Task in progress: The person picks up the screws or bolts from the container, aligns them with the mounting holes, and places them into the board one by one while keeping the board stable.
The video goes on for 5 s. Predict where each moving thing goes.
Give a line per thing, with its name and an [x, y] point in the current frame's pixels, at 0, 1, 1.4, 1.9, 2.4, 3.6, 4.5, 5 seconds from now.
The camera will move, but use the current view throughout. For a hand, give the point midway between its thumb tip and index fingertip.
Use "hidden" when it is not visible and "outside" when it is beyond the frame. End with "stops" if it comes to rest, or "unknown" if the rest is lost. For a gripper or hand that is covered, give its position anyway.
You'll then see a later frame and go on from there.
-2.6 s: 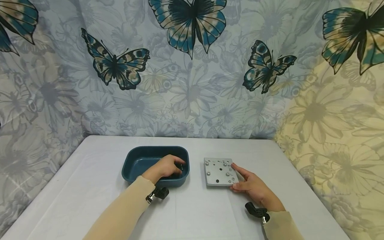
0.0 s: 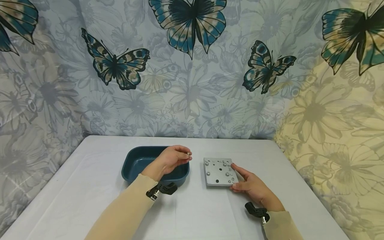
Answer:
large silver bolt: [190, 154] [217, 163] [221, 166] [221, 166] stops
left hand: [195, 154] [224, 162] [227, 166] [227, 166] [227, 164] [183, 157] [187, 165] [187, 166]

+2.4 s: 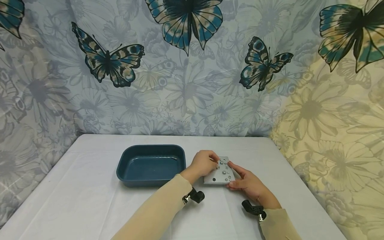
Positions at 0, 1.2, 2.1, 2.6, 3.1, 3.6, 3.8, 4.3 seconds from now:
left hand: [223, 162] [179, 156] [184, 164] [184, 165] [183, 158] [179, 149] [180, 147] [184, 145]

